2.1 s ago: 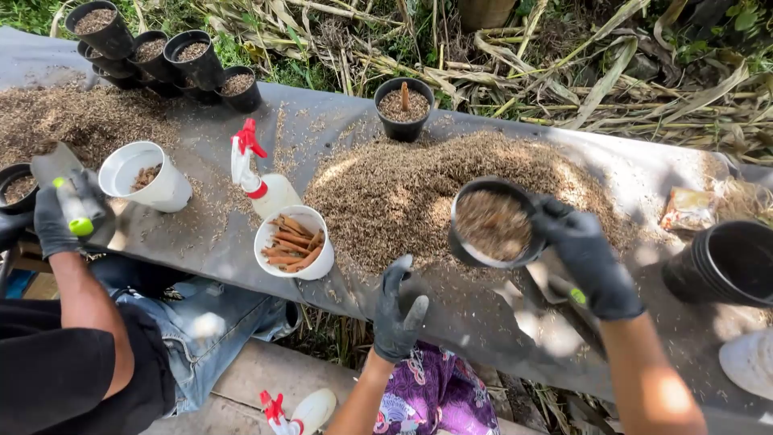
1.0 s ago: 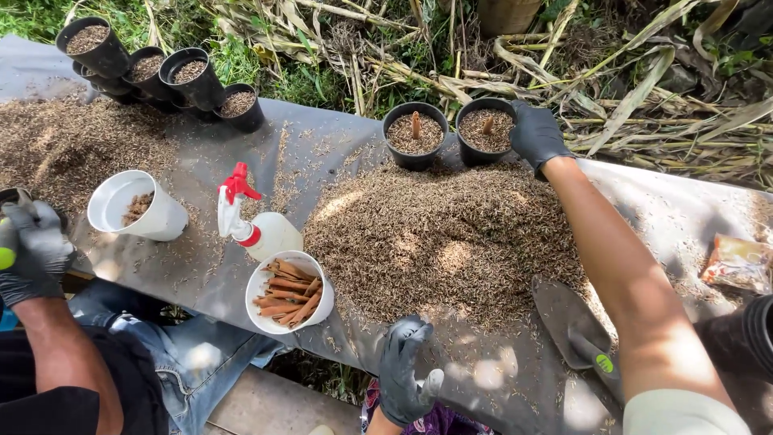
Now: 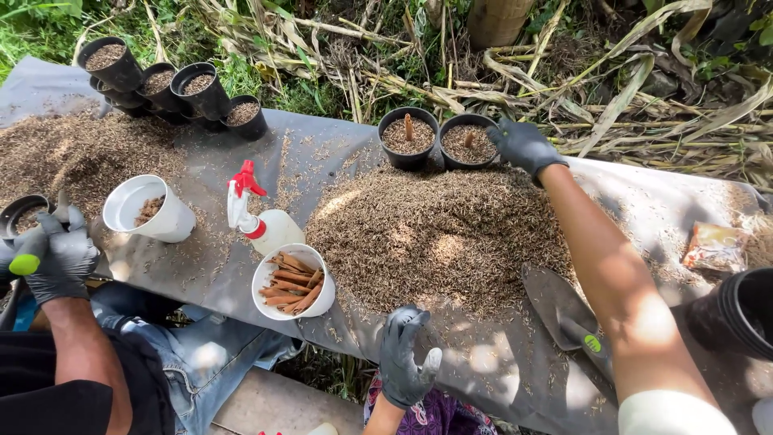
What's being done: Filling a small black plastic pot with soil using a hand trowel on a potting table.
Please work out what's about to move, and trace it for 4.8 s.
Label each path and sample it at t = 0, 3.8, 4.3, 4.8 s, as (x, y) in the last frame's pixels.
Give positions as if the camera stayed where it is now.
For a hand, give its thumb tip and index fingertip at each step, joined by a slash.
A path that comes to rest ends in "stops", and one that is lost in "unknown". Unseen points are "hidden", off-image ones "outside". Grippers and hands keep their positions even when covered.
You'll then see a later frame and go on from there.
right hand: (484, 129)/(497, 126) (525, 158)/(510, 156) (540, 173)/(521, 181) (544, 151)/(534, 171)

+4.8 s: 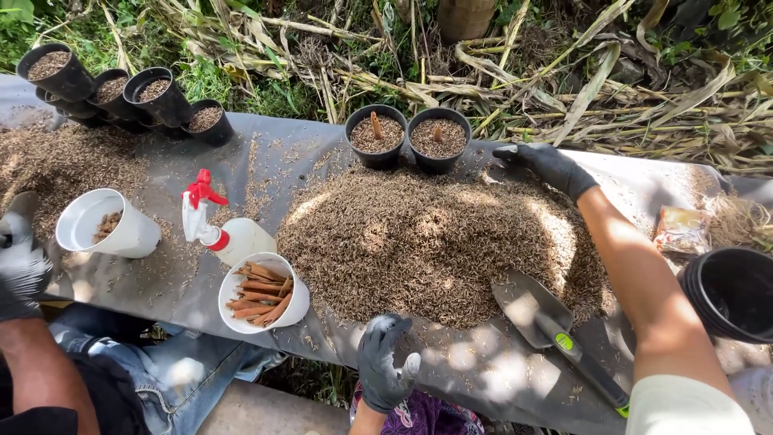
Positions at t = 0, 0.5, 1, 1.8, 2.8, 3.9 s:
small black plastic pot: (736, 295) (736, 295) (736, 295) (736, 295) (753, 288) (600, 288)
left hand: (417, 358)/(408, 319) (413, 355)/(409, 321) (413, 360)/(409, 325) (408, 362)/(411, 330) (392, 365)/(402, 343) (397, 355)/(399, 332)
right hand: (511, 146)/(503, 166) (543, 148)/(522, 156) (550, 195)/(536, 195) (565, 210)/(567, 198) (744, 295)/(745, 309) (627, 326)/(621, 324)

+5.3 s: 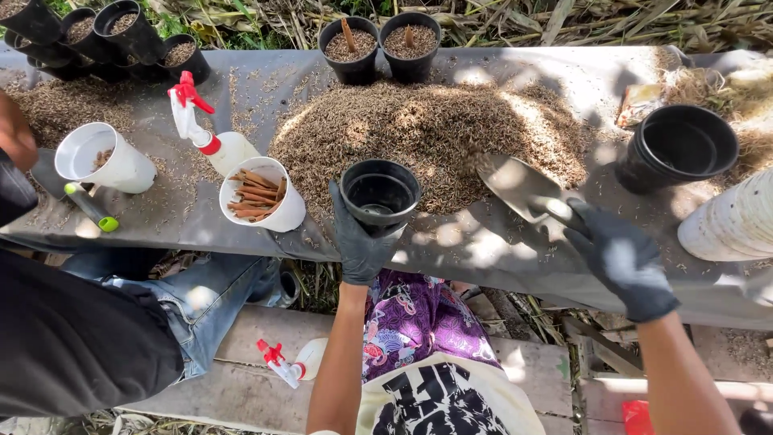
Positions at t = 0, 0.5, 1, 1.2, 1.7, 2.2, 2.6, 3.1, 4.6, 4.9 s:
small black plastic pot: (379, 197) (363, 200) (349, 227) (347, 228) (371, 231) (380, 226) (384, 224) (403, 215) (381, 209) (360, 197)
hand trowel with green and black handle: (550, 205) (557, 224) (537, 232) (479, 206) (444, 186) (459, 186) (470, 171) (490, 173) (480, 150) (525, 210)
left hand: (410, 220)/(333, 184) (396, 224)/(325, 195) (398, 225)/(328, 194) (395, 233)/(329, 203) (370, 254)/(307, 224) (410, 240)/(335, 199) (411, 251)/(335, 209) (424, 246)/(354, 204) (413, 239)/(342, 204) (394, 227)/(329, 194)
right hand: (580, 230)/(547, 205) (584, 250)/(595, 216) (564, 250)/(548, 226) (494, 220)/(503, 231) (461, 178)/(470, 198) (480, 191)/(490, 195) (491, 187)/(495, 174) (514, 188)/(514, 167) (522, 140)/(503, 130) (554, 221)/(548, 202)

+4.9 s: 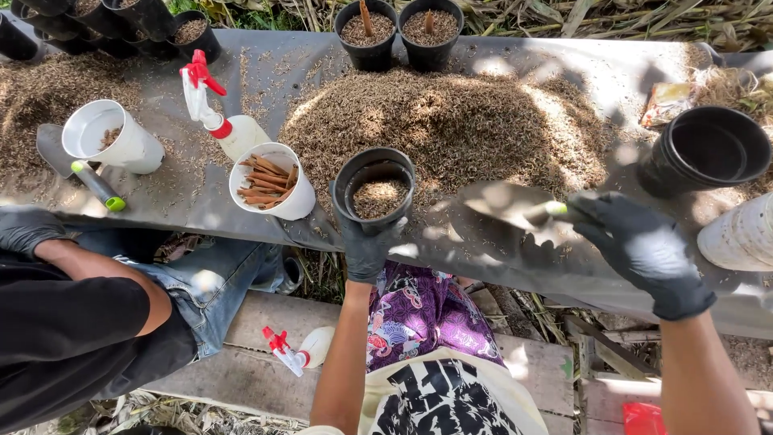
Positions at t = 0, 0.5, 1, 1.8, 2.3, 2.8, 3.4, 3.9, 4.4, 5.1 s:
small black plastic pot: (374, 188) (349, 187) (351, 193) (363, 201) (362, 203) (369, 203) (384, 210) (392, 210) (414, 192) (420, 190)
hand trowel with green and black handle: (543, 209) (444, 222) (435, 192) (435, 177) (435, 171) (437, 168) (448, 170) (485, 160) (496, 170) (463, 156)
left hand: (406, 220)/(342, 184) (375, 222)/(313, 189) (384, 221)/(313, 194) (325, 223)/(357, 198) (348, 229)/(354, 200) (332, 219)/(369, 194) (413, 237)/(337, 200) (416, 238)/(340, 200) (439, 223)/(364, 177) (439, 224)/(373, 175)
right hand: (574, 223)/(569, 202) (464, 233)/(473, 231) (453, 211)/(460, 205) (492, 160)/(491, 156) (496, 166)/(478, 151) (500, 161)/(479, 155) (471, 183)/(478, 168) (506, 173)/(514, 155) (522, 175)/(524, 151) (483, 153)/(493, 153)

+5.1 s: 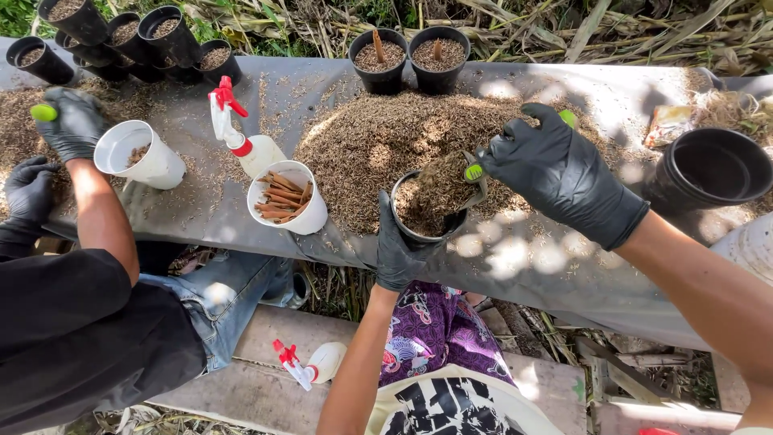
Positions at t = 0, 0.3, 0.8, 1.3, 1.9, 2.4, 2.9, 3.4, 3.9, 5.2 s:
small black plastic pot: (428, 208) (428, 208) (417, 208) (418, 204) (413, 200) (395, 201) (391, 205) (403, 202) (409, 205) (423, 209)
hand trowel with green and black handle: (469, 175) (466, 174) (553, 147) (520, 190) (541, 208) (534, 222) (498, 196) (527, 207) (532, 210) (478, 178)
left hand: (446, 241)/(382, 194) (445, 240)/(382, 192) (438, 237)/(378, 195) (451, 240)/(392, 190) (437, 237)/(378, 192) (423, 230)/(365, 201) (422, 236)/(365, 203) (427, 233)/(362, 196) (430, 235)/(363, 195) (437, 240)/(374, 194)
right hand: (488, 173)/(497, 173) (524, 140)/(516, 144) (586, 151)/(594, 126) (543, 200)/(551, 185) (560, 227)/(564, 216) (547, 230)/(554, 223) (524, 217)/(528, 202) (547, 221)/(550, 204) (554, 222)/(555, 204) (505, 158)/(511, 174)

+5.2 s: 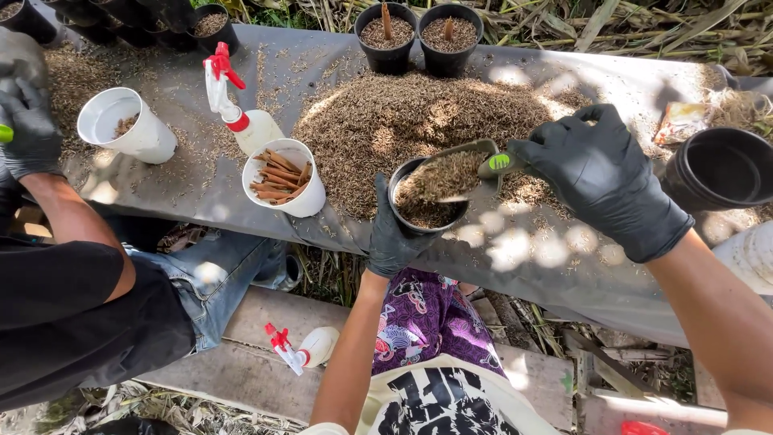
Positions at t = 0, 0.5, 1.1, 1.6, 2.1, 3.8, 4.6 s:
small black plastic pot: (428, 196) (427, 194) (426, 198) (440, 190) (431, 187) (401, 192) (410, 192)
hand trowel with green and black handle: (490, 166) (477, 162) (496, 148) (533, 179) (524, 196) (533, 207) (540, 174)
left hand: (440, 229)/(377, 177) (440, 227)/(377, 177) (439, 227)/(376, 178) (456, 222)/(382, 162) (462, 220)/(375, 166) (428, 217)/(356, 184) (433, 222)/(365, 183)
right hand: (521, 145)/(525, 163) (517, 131)/(526, 137) (523, 131)/(543, 134) (548, 204)/(555, 191) (545, 225)/(555, 203) (540, 216)/(563, 234) (564, 185)/(567, 166)

